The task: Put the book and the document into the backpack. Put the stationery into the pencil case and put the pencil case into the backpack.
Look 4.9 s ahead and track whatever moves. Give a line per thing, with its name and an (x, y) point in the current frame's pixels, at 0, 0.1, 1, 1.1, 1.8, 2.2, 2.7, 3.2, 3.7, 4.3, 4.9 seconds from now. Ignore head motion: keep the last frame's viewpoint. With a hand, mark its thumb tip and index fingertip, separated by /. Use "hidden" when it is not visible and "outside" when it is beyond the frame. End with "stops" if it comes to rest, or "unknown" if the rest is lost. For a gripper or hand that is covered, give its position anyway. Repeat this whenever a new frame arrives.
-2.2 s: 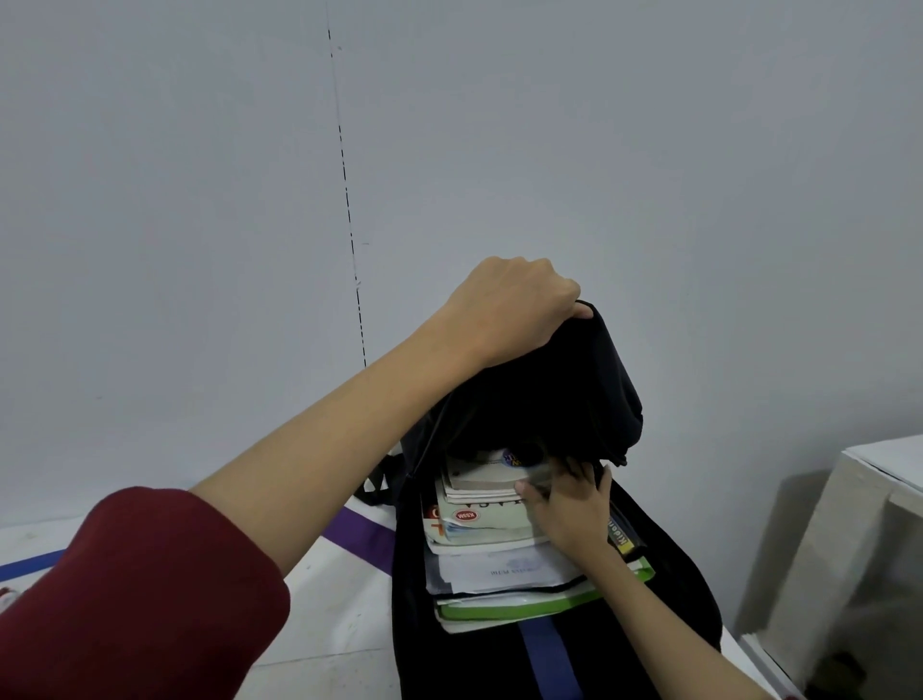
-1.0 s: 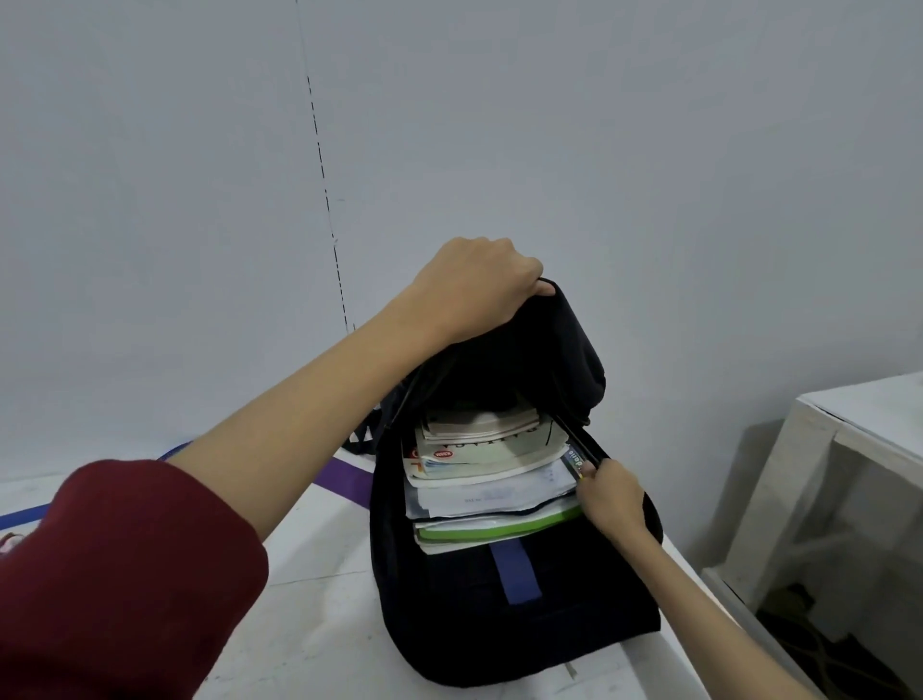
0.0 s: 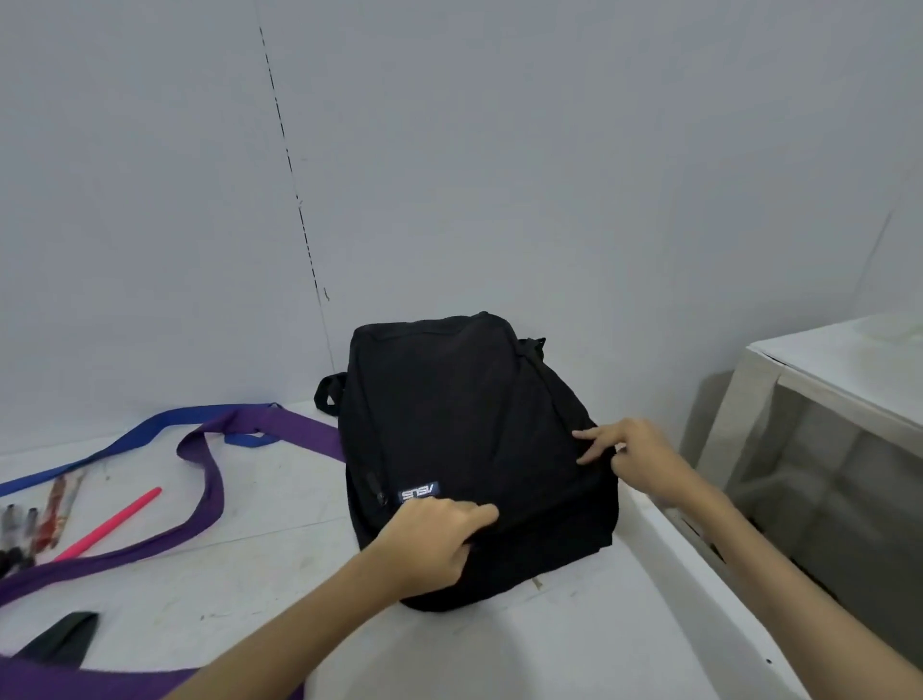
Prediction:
black backpack: (473, 455) (474, 454) (470, 423) (470, 423) (482, 432) (473, 439) (458, 442) (458, 441) (455, 445) (459, 446) (470, 436)
left hand: (469, 532)/(489, 517) (484, 533)/(489, 513) (513, 346)/(532, 351) (512, 345)/(531, 349) (543, 363)/(571, 360) (573, 392)/(603, 391) (577, 397)/(566, 410) (585, 468)/(585, 499) (554, 499)/(552, 508) (476, 511)/(472, 523) (383, 537)/(379, 547)
right hand: (628, 458)/(577, 462) (623, 427)/(582, 426) (533, 375)/(540, 384) (537, 370)/(540, 379) (579, 366)/(577, 377) (606, 405)/(607, 418) (589, 470)/(620, 484) (594, 510)/(580, 502) (596, 500)/(587, 494) (545, 538)/(526, 518) (392, 540)/(397, 517)

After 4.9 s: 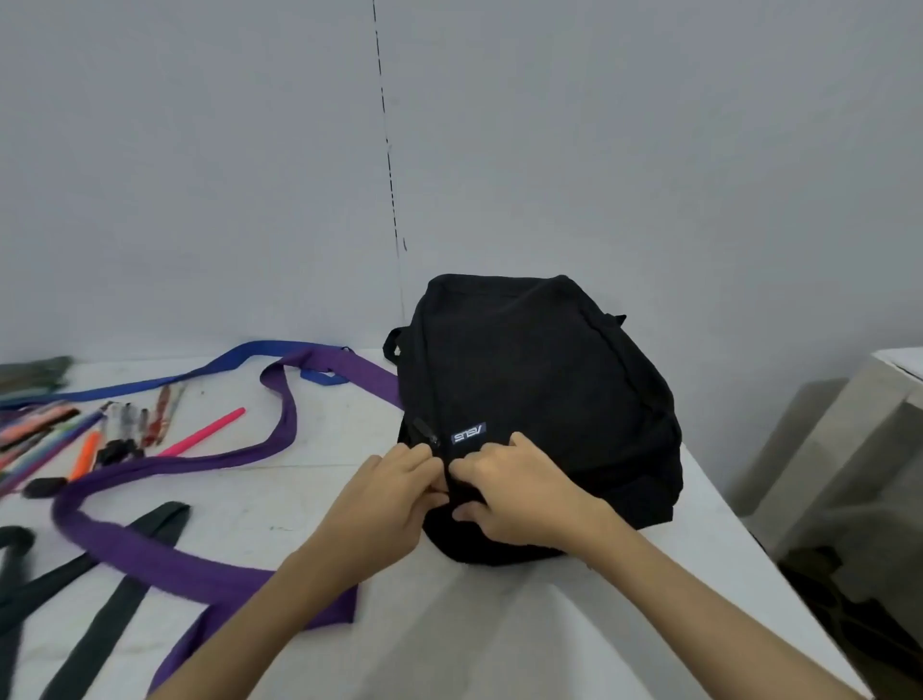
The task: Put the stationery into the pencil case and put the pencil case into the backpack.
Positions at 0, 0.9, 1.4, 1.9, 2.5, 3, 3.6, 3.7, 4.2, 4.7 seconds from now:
black backpack: (537, 404) (557, 413) (562, 426) (576, 441) (572, 430) (570, 443) (555, 444) (552, 448) (562, 438) (523, 370)
left hand: (438, 489)/(432, 498) (370, 394)/(362, 404) (372, 357)/(365, 364) (403, 327)/(395, 329) (424, 434)/(421, 444) (425, 408)/(413, 427) (400, 341)/(388, 348) (392, 345)/(382, 352) (383, 357)/(383, 375) (171, 423)/(178, 428)
right hand: (446, 494)/(453, 472) (419, 454)/(454, 452) (416, 405)/(429, 406) (420, 384)/(455, 398) (425, 422)/(423, 408) (448, 325)/(447, 312) (428, 277)/(431, 282) (427, 268)/(432, 270) (405, 280)/(413, 273) (196, 396)/(215, 402)

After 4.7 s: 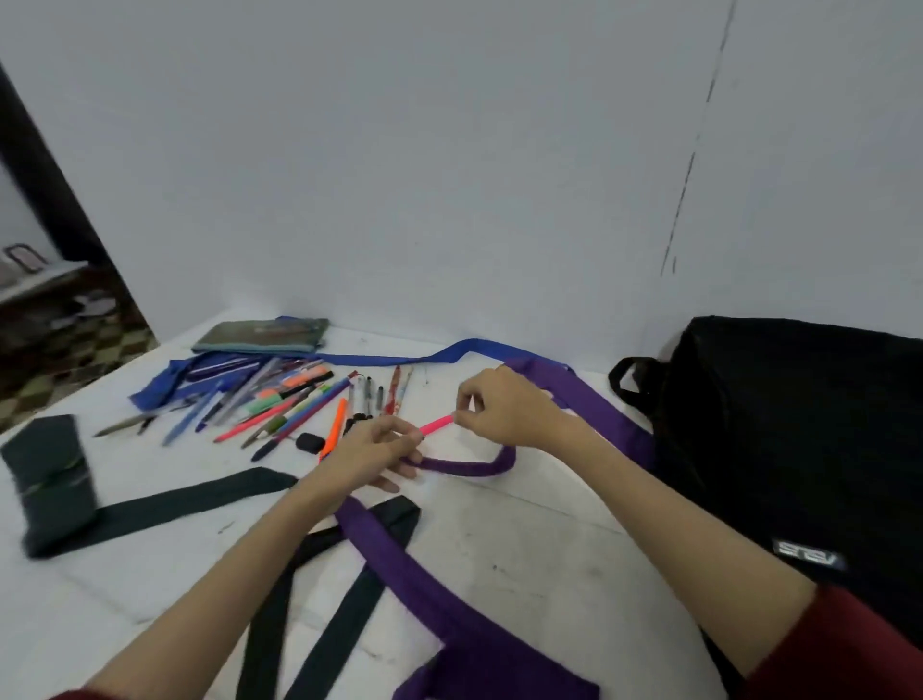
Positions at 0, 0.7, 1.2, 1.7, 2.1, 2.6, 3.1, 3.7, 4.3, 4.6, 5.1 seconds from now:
translucent mesh pencil case: (263, 336) (263, 336) (267, 342) (260, 339) (255, 314) (289, 446) (239, 447) (206, 369) (182, 357) (195, 364) (171, 352)
purple and grey pen: hidden (216, 402) (216, 402) (216, 402) (216, 402) (216, 402) (216, 402) (216, 402) (212, 401) (163, 290) (126, 337)
left hand: (423, 431)/(426, 434) (223, 336)/(250, 326) (240, 342)/(254, 342) (231, 291)/(234, 295) (212, 244)/(215, 251) (231, 385)/(312, 385) (168, 395)/(237, 405) (159, 334)/(186, 345) (134, 321)/(170, 327) (142, 325)/(187, 334) (132, 319)/(144, 319)
right hand: (449, 409)/(461, 417) (312, 353)/(319, 352) (299, 345)/(304, 338) (275, 316)/(293, 296) (280, 294)/(299, 286) (313, 344)/(296, 340) (230, 363)/(269, 328) (233, 358)/(224, 365) (223, 373)/(221, 382) (171, 289)/(167, 294) (184, 338)/(183, 357)

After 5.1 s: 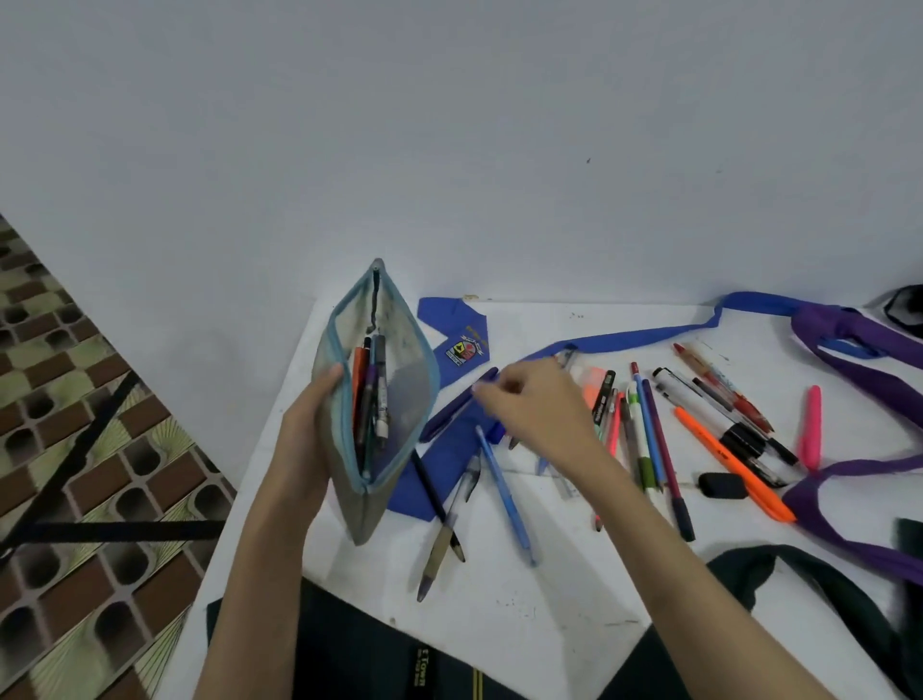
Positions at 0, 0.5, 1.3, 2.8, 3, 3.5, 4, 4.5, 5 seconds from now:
translucent mesh pencil case: (375, 401) (401, 405) (368, 392) (373, 400) (374, 396) (399, 396) (409, 400) (394, 397) (453, 409)
beige and silver pen: (446, 531) (533, 376) (368, 443) hidden hidden hidden hidden hidden hidden
dark purple marker pen: (459, 403) (459, 403) (444, 414) (360, 417) (363, 422) (391, 435) (404, 425) (383, 422) hidden
black pencil with red end: (437, 505) (437, 505) (437, 505) (437, 505) (464, 514) (564, 236) (414, 418) (395, 414) hidden
light blue pen: (506, 495) (506, 495) (506, 495) (506, 495) (506, 495) (506, 495) (506, 495) (510, 497) (526, 314)
left hand: (350, 365)/(380, 360) (384, 366)/(408, 358) (335, 360)/(371, 362) (344, 363)/(382, 359) (345, 363)/(380, 353) (382, 361)/(411, 351) (392, 359)/(429, 347) (364, 355)/(399, 346) (433, 363)/(453, 360)
right hand: (475, 380)/(499, 414) (535, 322)/(538, 358) (466, 400)/(440, 384) (462, 365)/(453, 361) (418, 463)/(444, 458) (558, 237)/(560, 250) (428, 335)/(442, 365) (482, 450)/(496, 448) (531, 261)/(537, 278)

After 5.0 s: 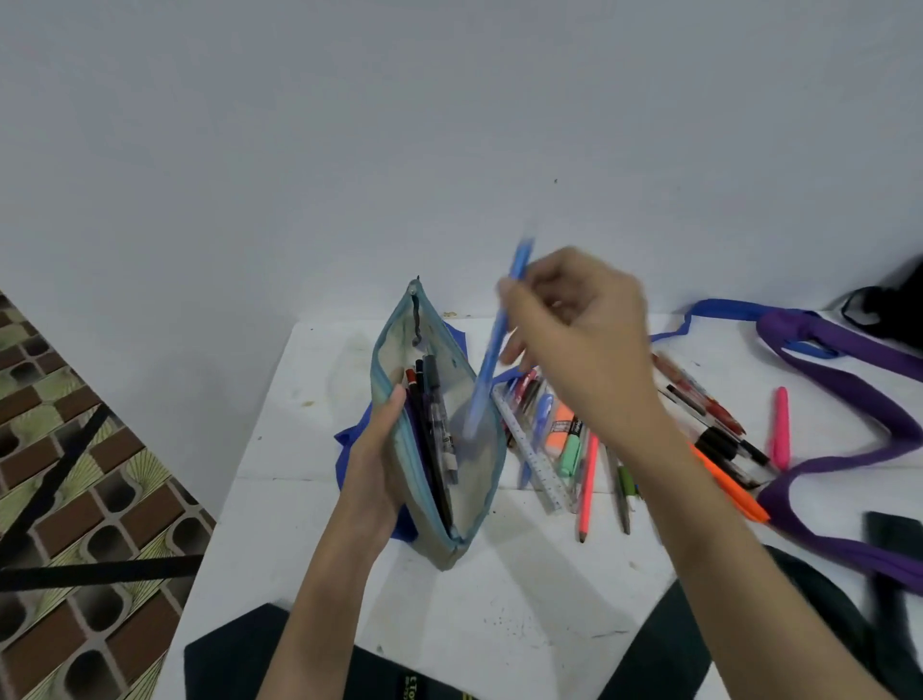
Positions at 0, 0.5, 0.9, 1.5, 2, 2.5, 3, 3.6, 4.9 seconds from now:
translucent mesh pencil case: (436, 426) (447, 435) (450, 433) (460, 439) (407, 426) (422, 430) (435, 436) stops
blue necktie: (505, 378) (505, 378) (505, 378) (505, 378) (505, 378) (489, 378) (525, 396) (514, 390) (514, 390)
light blue pen: (499, 332) (436, 463) (436, 464) hidden hidden hidden hidden hidden hidden
clear plastic ruler: (531, 450) (535, 452) (547, 388) (472, 433) (411, 426) hidden hidden hidden hidden
ballpoint pen with dark blue cap: hidden hidden hidden hidden (492, 419) (529, 400) (557, 396) (462, 370) (428, 459)
left hand: (413, 381)/(434, 377) (422, 389)/(442, 385) (423, 390)/(443, 382) (446, 395)/(465, 374) (383, 382)/(412, 378) (396, 386)/(425, 385) (405, 391)/(428, 384) (416, 388)/(439, 378) (405, 388)/(424, 380)
right hand: (503, 279)/(509, 295) (523, 408)/(548, 424) (543, 372)/(555, 384) (465, 373)/(488, 407) (479, 399)/(510, 405) (518, 382)/(539, 393) (542, 384)/(560, 404) (455, 381)/(463, 396) (525, 405)/(560, 415)

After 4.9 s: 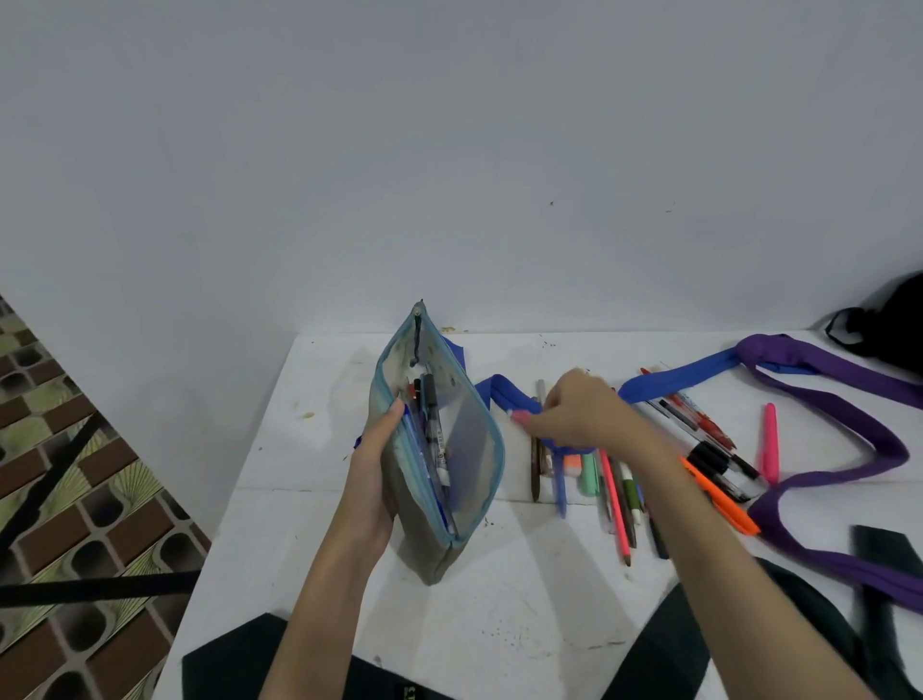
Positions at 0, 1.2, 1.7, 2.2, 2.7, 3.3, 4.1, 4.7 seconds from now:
translucent mesh pencil case: (436, 445) (441, 448) (444, 445) (450, 446) (453, 446) (457, 449) (467, 449) (511, 472)
red patterned pen: (522, 419) (437, 439) (441, 441) (440, 434) (447, 439) (455, 438) (468, 437) (513, 462)
dark brown pen: (535, 469) (538, 490) (548, 411) (452, 442) (462, 457) (469, 460) (482, 457) (525, 482)
clear pen with gold tip: (544, 447) (544, 447) (544, 447) (544, 447) (539, 439) (492, 393) (451, 430) (497, 449)
periwinkle blue pen: (560, 483) (560, 483) (560, 483) (560, 483) (560, 483) (560, 483) (559, 500) (607, 445)
left hand: (408, 399)/(426, 392) (409, 399)/(422, 391) (410, 397)/(427, 392) (418, 400)/(437, 393) (417, 399)/(434, 392) (424, 403)/(442, 392) (425, 400)/(444, 393) (484, 418)/(502, 421)
right hand: (523, 417)/(557, 427) (535, 441)/(540, 447) (541, 412)/(553, 426) (475, 393)/(487, 415) (531, 436)/(547, 439) (487, 411)/(500, 425) (543, 463)/(561, 467) (574, 420)/(615, 458)

